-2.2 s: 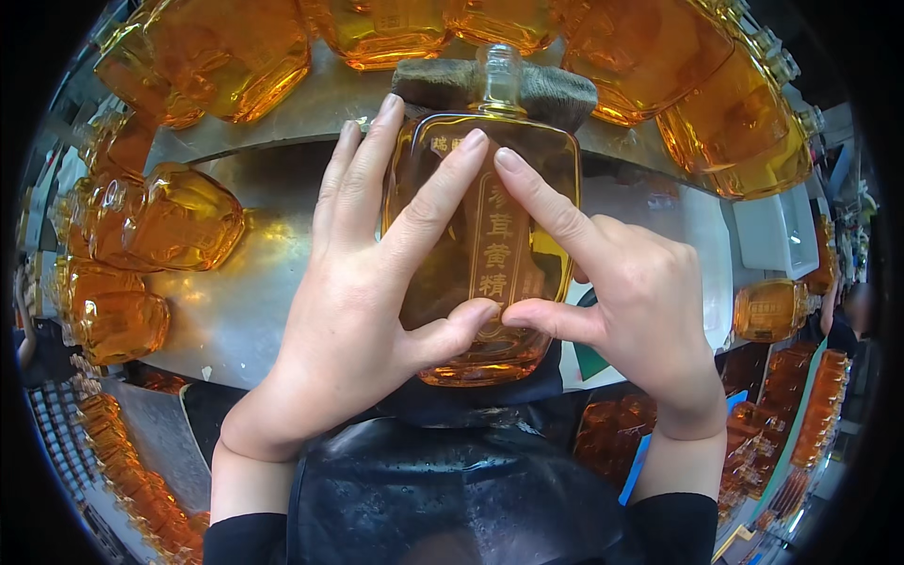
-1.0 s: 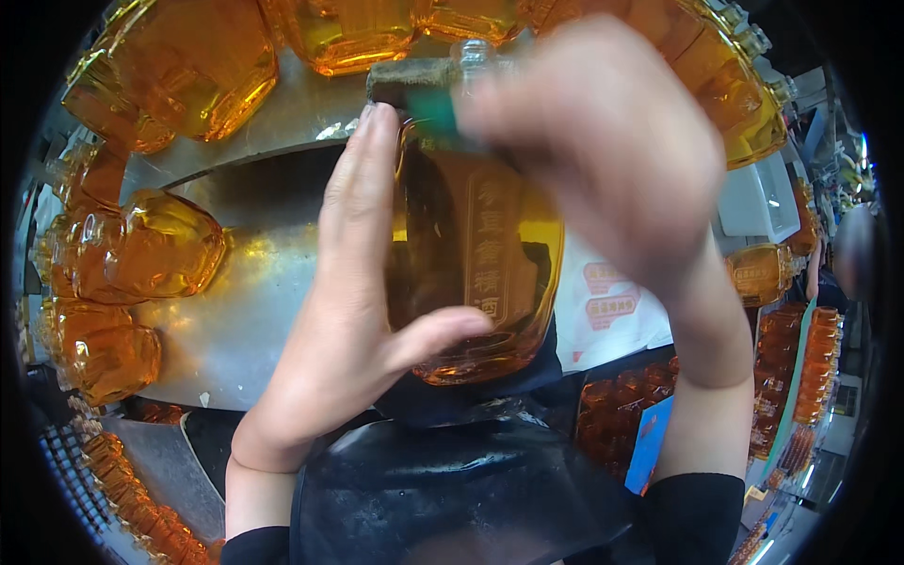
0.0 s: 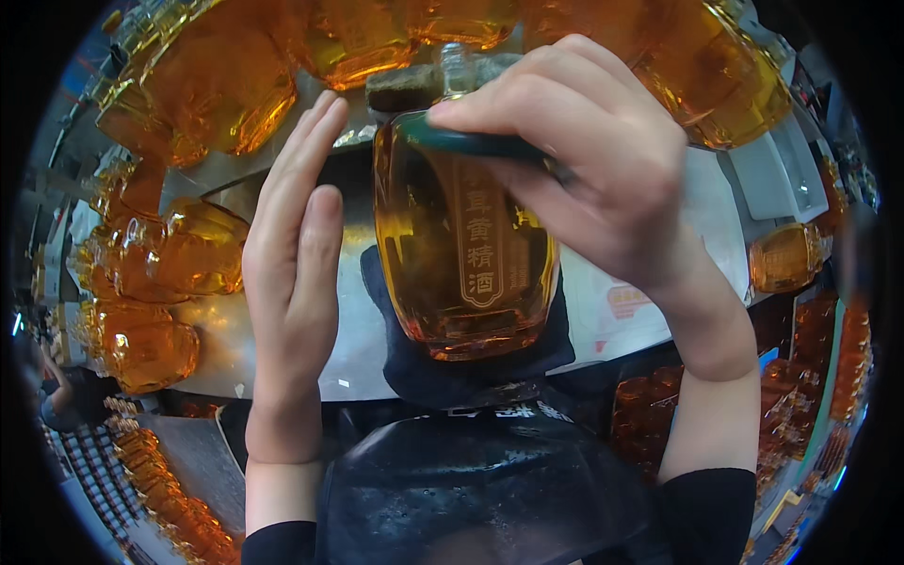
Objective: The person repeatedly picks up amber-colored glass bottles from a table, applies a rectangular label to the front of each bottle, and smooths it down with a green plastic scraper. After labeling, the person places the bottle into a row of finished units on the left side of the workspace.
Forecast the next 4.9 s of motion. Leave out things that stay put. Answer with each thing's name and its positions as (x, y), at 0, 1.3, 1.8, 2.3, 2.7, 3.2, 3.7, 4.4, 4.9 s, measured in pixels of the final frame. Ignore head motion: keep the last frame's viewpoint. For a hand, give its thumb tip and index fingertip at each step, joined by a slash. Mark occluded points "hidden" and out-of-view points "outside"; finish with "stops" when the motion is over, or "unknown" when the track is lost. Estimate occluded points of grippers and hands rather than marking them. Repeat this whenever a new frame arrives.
green plastic scraper: (473, 141) (508, 114) (574, 330) (636, 266) (433, 34) (505, 449) (685, 201) (637, 117) (624, 93)
amber glass bottle: (465, 233) (464, 237) (465, 229) (468, 228) (468, 228) (460, 225) (151, 403) (169, 346) (169, 346)
red label with gold lettering: (477, 223) (472, 223) (474, 214) (480, 218) (480, 218) (470, 216) (153, 467) hidden hidden
left hand: (331, 191)/(336, 116) (503, 308)/(402, 125) (457, 273)/(440, 137) (425, 241)/(358, 115) (328, 202)/(305, 129) (435, 43)/(419, 17) (97, 389)/(92, 377) (151, 506)/(156, 532) (165, 489)/(162, 502)
right hand: (483, 173)/(460, 148) (521, 119)/(498, 91) (499, 283)/(490, 145) (567, 198)/(555, 80) (428, 38)/(398, 10) (546, 434)/(534, 438) (696, 197)/(691, 169) (634, 109)/(633, 82) (613, 92)/(607, 56)

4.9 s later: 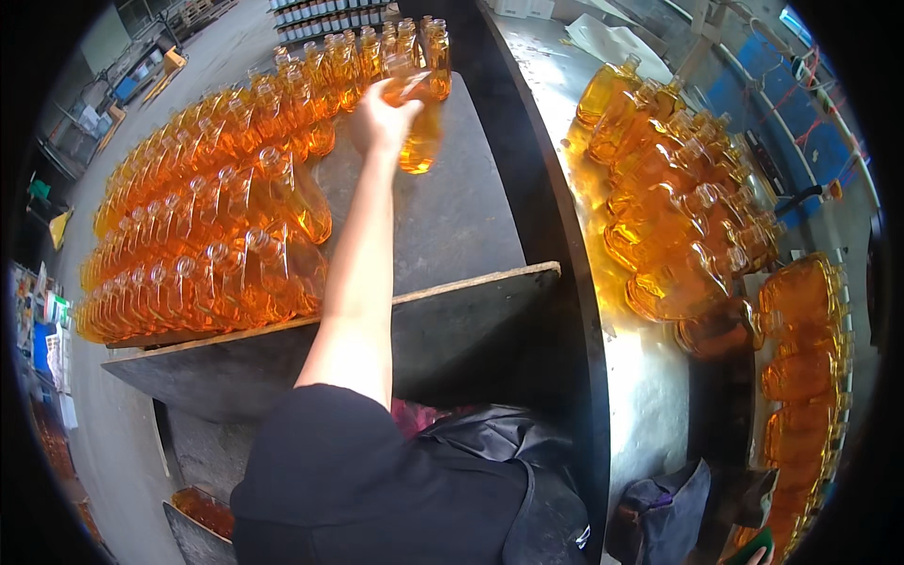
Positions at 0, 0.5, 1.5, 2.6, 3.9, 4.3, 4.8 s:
green plastic scraper: (754, 548) outside outside (718, 559) outside stops
amber glass bottle: (412, 124) (761, 480) (716, 507) (735, 521) stops
red label with gold lettering: hidden hidden (658, 552) (734, 529) stops
left hand: (421, 102)/(391, 84) (789, 446)/(790, 423) (735, 486)/(746, 435) (710, 525)/(730, 514) (701, 522)/(750, 499) (701, 523)/(750, 497) (710, 529)/(754, 495)
right hand: (758, 545)/(763, 539) outside (670, 542)/(680, 538) (741, 517)/(743, 516) (698, 539)/(738, 512) (699, 537)/(742, 510) (697, 539)/(748, 511)

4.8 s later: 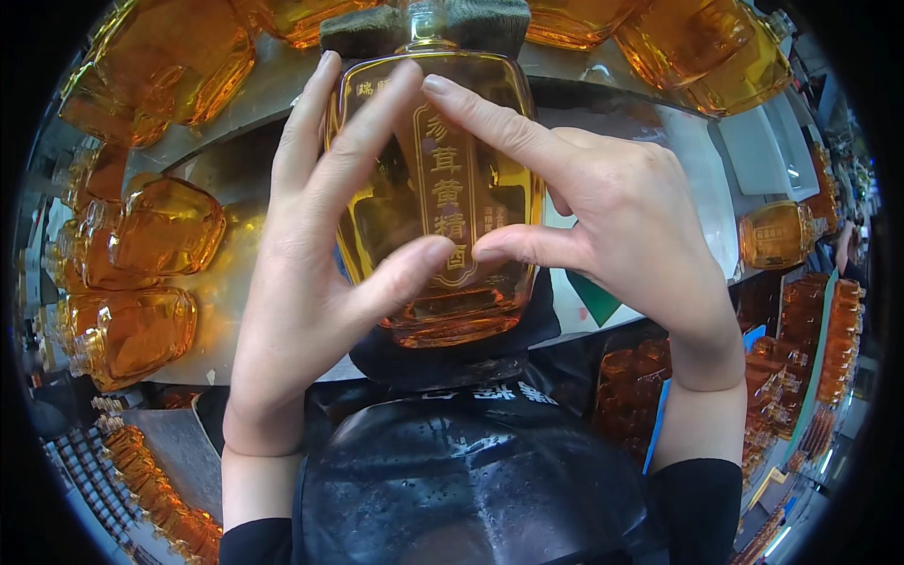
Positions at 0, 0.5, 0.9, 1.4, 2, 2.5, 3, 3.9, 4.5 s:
green plastic scraper: (595, 295) (600, 294) (626, 124) (489, 327) (457, 257) (648, 338) (669, 107) (737, 90) (720, 84)
amber glass bottle: (438, 195) (437, 200) (433, 195) (412, 182) (412, 182) (491, 242) (76, 453) (77, 376) (77, 376)
left hand: (453, 254)/(397, 87) (455, 257)/(414, 89) (478, 263)/(361, 66) (323, 230)/(280, 98) (276, 228)/(286, 117) (524, 35)/(449, 30) unknown
right hand: (490, 257)/(450, 92) (499, 257)/(447, 96) (638, 64)/(613, 32) (506, 377)/(484, 380) (518, 282)/(495, 271) (643, 397)/(668, 334) (704, 93)/(702, 48) (734, 70)/(744, 58) (727, 46)/(719, 34)

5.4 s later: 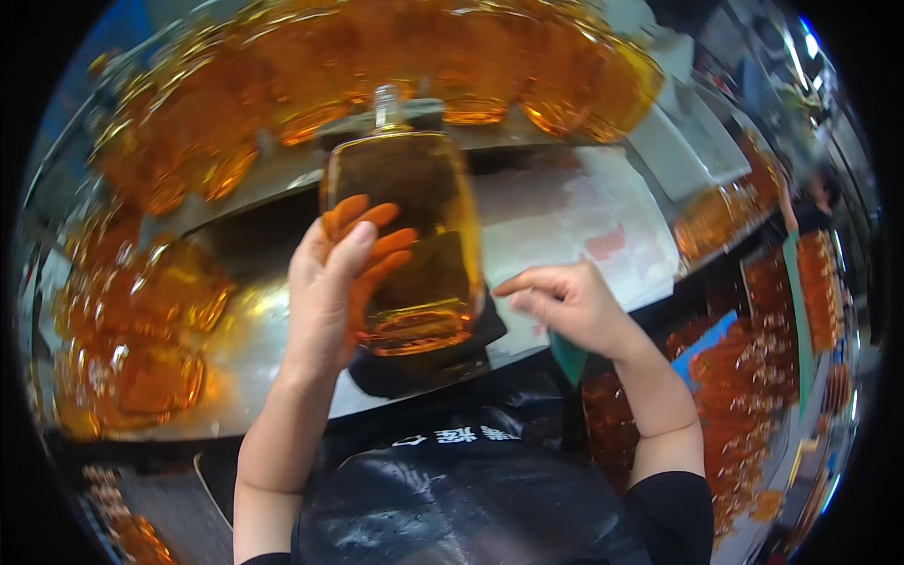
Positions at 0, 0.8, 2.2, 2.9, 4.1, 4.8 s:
green plastic scraper: (568, 353) (581, 217) (473, 240) (504, 287) (505, 279) (535, 313)
amber glass bottle: (404, 237) (377, 241) (385, 231) (396, 230) (396, 227) (402, 238)
red label with gold lettering: hidden (550, 197) (404, 232) (403, 223) (412, 227) (412, 229)
left hand: (364, 222)/(364, 199) (292, 227)/(280, 192) (381, 286)/(369, 194) (411, 273)/(381, 168) (413, 284)/(383, 167) (419, 333)/(334, 214)
right hand: (516, 301)/(504, 296) (548, 185)/(529, 171) (419, 199)/(407, 149) (435, 275)/(400, 177) (441, 284)/(411, 181) (490, 233)/(469, 194)

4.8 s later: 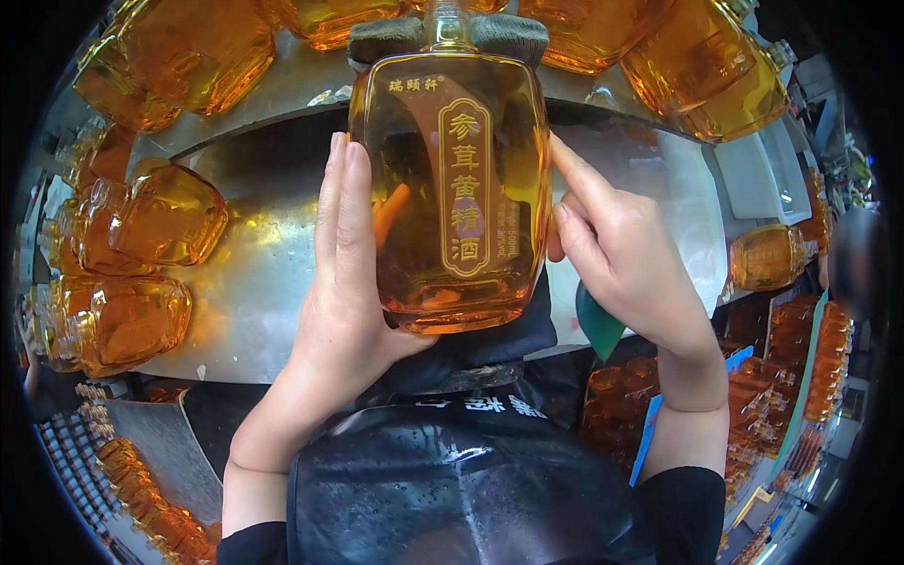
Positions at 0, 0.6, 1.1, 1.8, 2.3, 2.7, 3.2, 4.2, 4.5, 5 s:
green plastic scraper: (599, 322) (582, 297) (592, 286) (427, 52) (512, 357) (342, 367) (428, 280) (585, 121) (416, 66) (677, 126)
amber glass bottle: (452, 191) (449, 185) (449, 183) (445, 174) (439, 183) (439, 183) (450, 181) (159, 293) stops
amber glass bottle: hidden hidden hidden hidden hidden hidden hidden outside outside (160, 533)
red label with gold lettering: (463, 177) (470, 180) (469, 181) (466, 180) (470, 182) (470, 182) (471, 159) hidden hidden hidden
left hand: (450, 312)/(357, 145) (449, 260)/(444, 111) (466, 264)/(444, 100) (473, 286)/(363, 83) (305, 234)/(312, 112) (263, 109)/(319, 43) outside (97, 413)/(76, 419) (187, 555)/outside (138, 519)/(124, 526)
right hand: (567, 205)/(548, 145) (496, 263)/(478, 127) (513, 258)/(489, 103) (502, 125)/(470, 77) (538, 301)/(514, 303) (416, 280)/(381, 283) (518, 312)/(488, 310) (592, 120)/(606, 85) (405, 58)/(448, 5) (684, 120)/(682, 86)

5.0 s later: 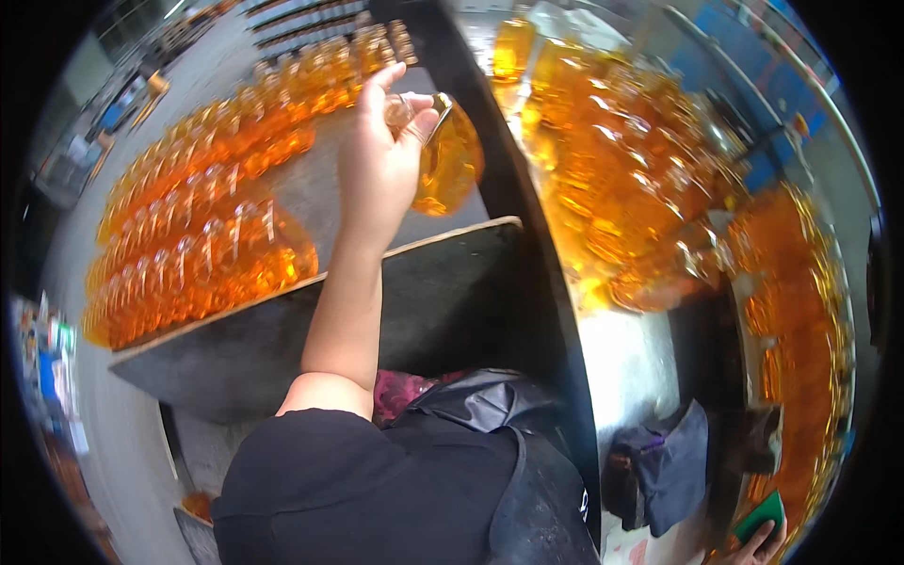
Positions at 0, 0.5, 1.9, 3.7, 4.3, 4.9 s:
green plastic scraper: (760, 521) outside (670, 536) (709, 526) (713, 524) (703, 531)
amber glass bottle: (441, 158) (780, 456) (736, 470) (717, 459) stops
red label with gold lettering: hidden hidden (679, 518) (741, 461) (735, 462) (732, 463)
left hand: (428, 112)/(403, 74) (812, 370)/(811, 353) (732, 451)/(772, 427) (718, 487)/(766, 445) (708, 475)/(760, 441) (704, 469)/(761, 443)
right hand: (766, 519)/(771, 516) (686, 563)/(679, 551) (700, 511)/(707, 517) (704, 488)/(753, 455) (706, 488)/(750, 456) (697, 492)/(750, 457)

